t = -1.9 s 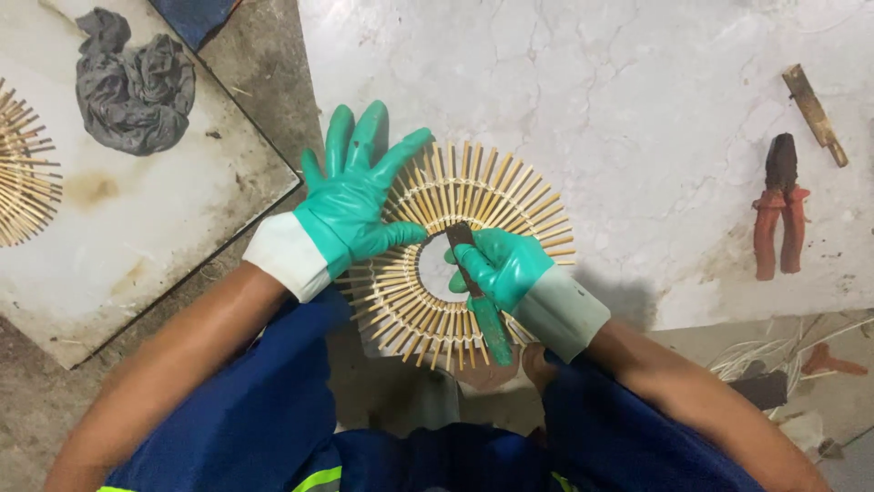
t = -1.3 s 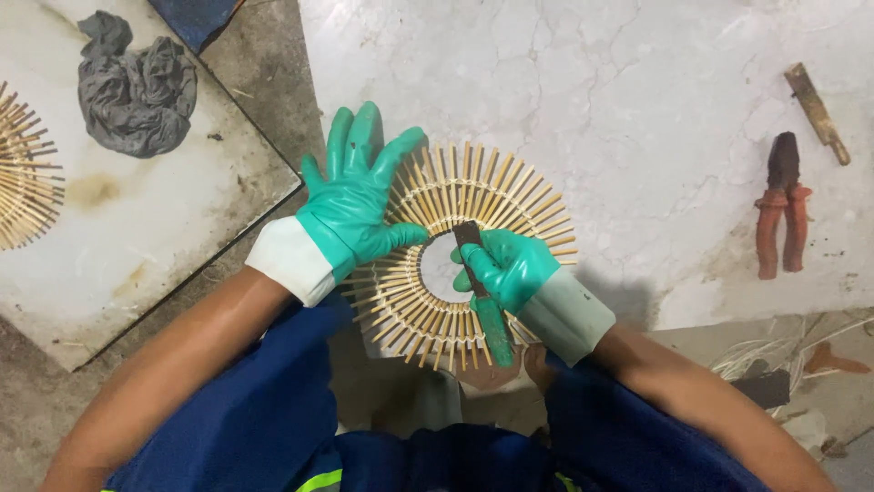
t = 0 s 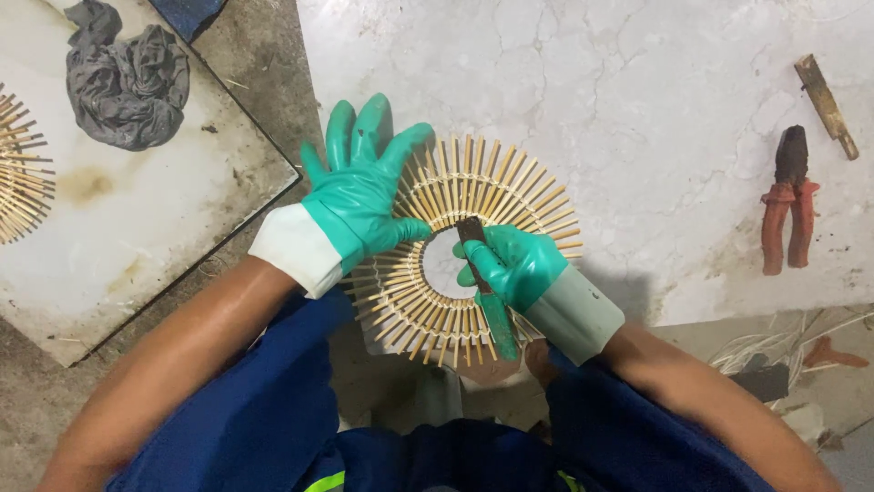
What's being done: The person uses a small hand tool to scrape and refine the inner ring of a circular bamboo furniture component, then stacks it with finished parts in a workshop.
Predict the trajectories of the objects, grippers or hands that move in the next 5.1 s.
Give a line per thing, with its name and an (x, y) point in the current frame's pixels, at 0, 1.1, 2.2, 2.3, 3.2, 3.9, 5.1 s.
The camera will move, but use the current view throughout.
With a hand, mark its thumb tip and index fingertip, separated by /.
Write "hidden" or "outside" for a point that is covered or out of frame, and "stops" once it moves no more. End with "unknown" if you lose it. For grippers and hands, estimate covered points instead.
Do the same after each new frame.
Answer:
green-handled metal scraper: (488, 288) (488, 285) (497, 284) (492, 289) (514, 300) (507, 303) (513, 293)
left hand: (426, 243)/(426, 133) (437, 250)/(415, 133) (435, 256)/(392, 128) (439, 251)/(411, 125) (421, 262)/(380, 128) (442, 233)/(390, 103) (435, 244)/(382, 121)
right hand: (472, 251)/(462, 254) (470, 244)/(461, 252) (483, 243)/(474, 246) (476, 248)/(466, 250) (486, 284)/(469, 256) (498, 298)/(462, 268) (489, 279)/(475, 252)

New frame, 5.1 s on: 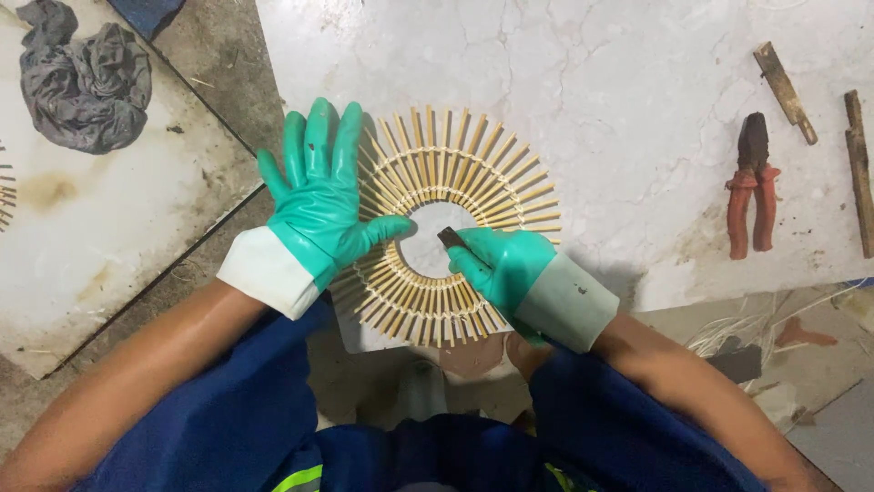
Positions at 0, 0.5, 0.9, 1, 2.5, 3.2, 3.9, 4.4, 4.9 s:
green-handled metal scraper: (489, 283) (475, 266) (475, 262) (475, 261) (485, 289) (466, 266) (466, 268) (470, 266) (471, 263)
left hand: (411, 237)/(352, 114) (420, 231)/(361, 107) (420, 233)/(364, 106) (419, 234)/(365, 105) (409, 237)/(346, 110) (412, 232)/(357, 105) (412, 232)/(364, 99) stops
right hand: (465, 271)/(450, 244) (447, 232)/(454, 228) (450, 228)/(449, 233) (456, 236)/(448, 237) (457, 276)/(448, 252) (441, 222)/(438, 229) (438, 231)/(439, 236) (443, 226)/(447, 231) (444, 223)/(446, 229)

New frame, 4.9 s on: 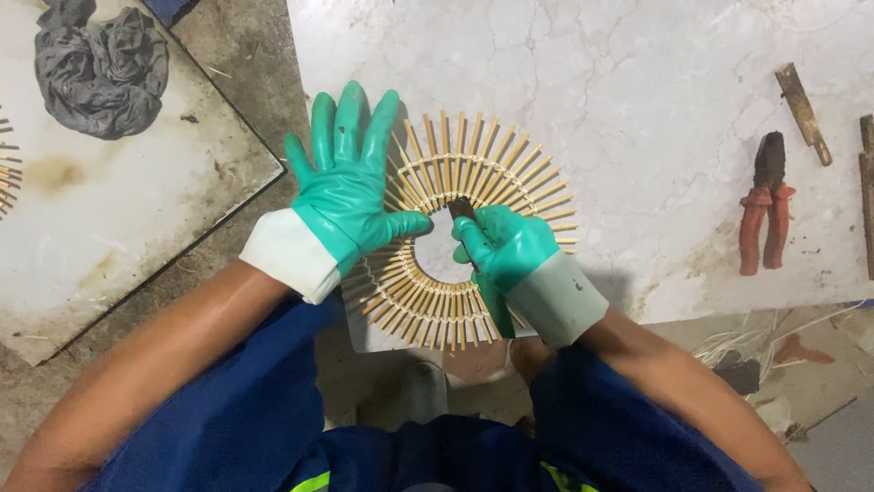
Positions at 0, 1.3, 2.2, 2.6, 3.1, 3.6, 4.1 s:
left hand: (427, 236)/(390, 99) (424, 240)/(369, 107) stops

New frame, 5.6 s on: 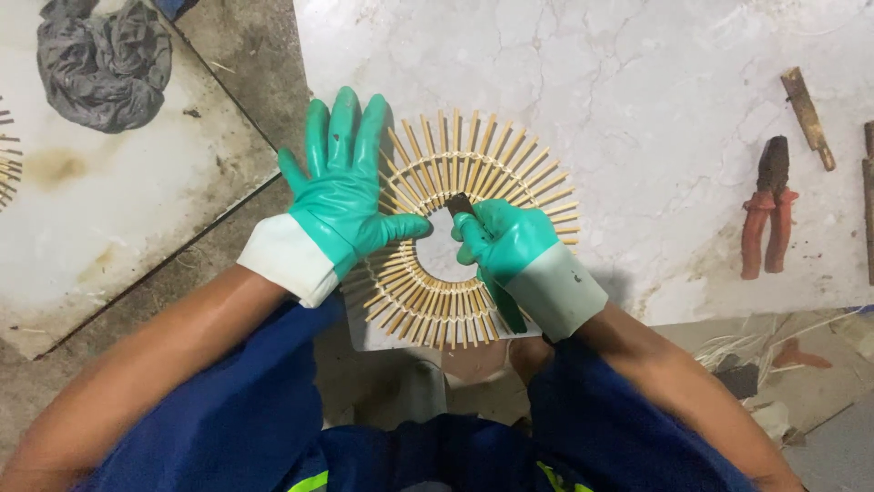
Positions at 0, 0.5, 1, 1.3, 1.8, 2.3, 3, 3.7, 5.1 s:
circular bamboo sunburst frame: (452, 236) (450, 238) (452, 237) (452, 238) (450, 239) (445, 228) (447, 232) (455, 235) (489, 256)
green-handled metal scraper: (488, 264) (501, 293) (485, 270) (489, 268) (498, 300) (513, 280) (556, 254) (481, 269) (676, 280)
left hand: (427, 241)/(376, 104) (421, 242)/(365, 106) (426, 236)/(370, 103) (425, 235)/(371, 103) (422, 235)/(363, 106) (411, 223)/(348, 90) (402, 201)/(344, 83) (414, 229)/(364, 97) (415, 212)/(433, 194)
right hand: (461, 221)/(460, 232) (468, 269)/(468, 267) (463, 223)/(459, 236) (468, 222)/(462, 236) (467, 285)/(457, 264) (494, 243)/(483, 257) (552, 204)/(536, 212) (471, 229)/(462, 239) (694, 229)/(657, 243)

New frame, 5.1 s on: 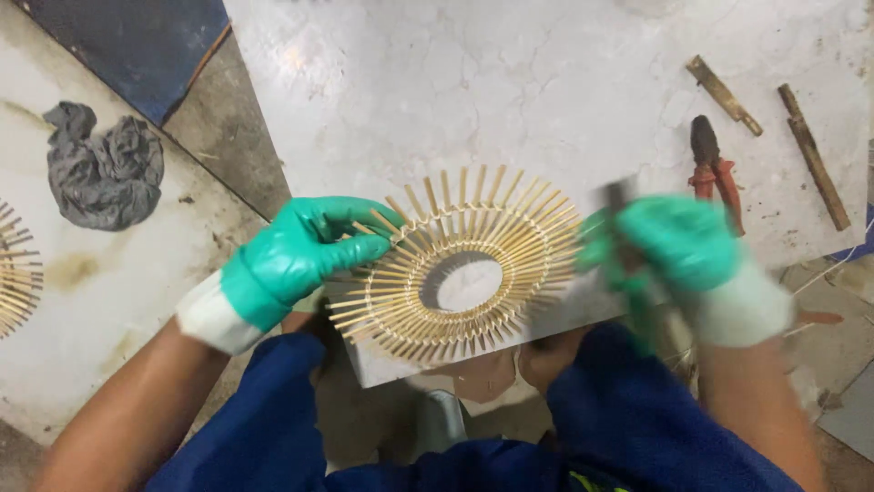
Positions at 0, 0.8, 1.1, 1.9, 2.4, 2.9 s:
circular bamboo sunburst frame: (459, 273) (437, 201) (433, 201) (437, 204) (437, 218) (481, 245)
green-handled metal scraper: (630, 262) (630, 222) (630, 233) stops
left hand: (379, 247)/(395, 229) (355, 313)/(383, 280) (394, 227)/(383, 188) (402, 204)/(387, 191) (387, 207)/(380, 189) (426, 259)/(445, 244)
right hand: (624, 214)/(600, 233) (643, 181)/(655, 199) (429, 172)/(460, 175) (467, 180)/(476, 184) (587, 119)/(574, 104) (629, 164)/(598, 137)

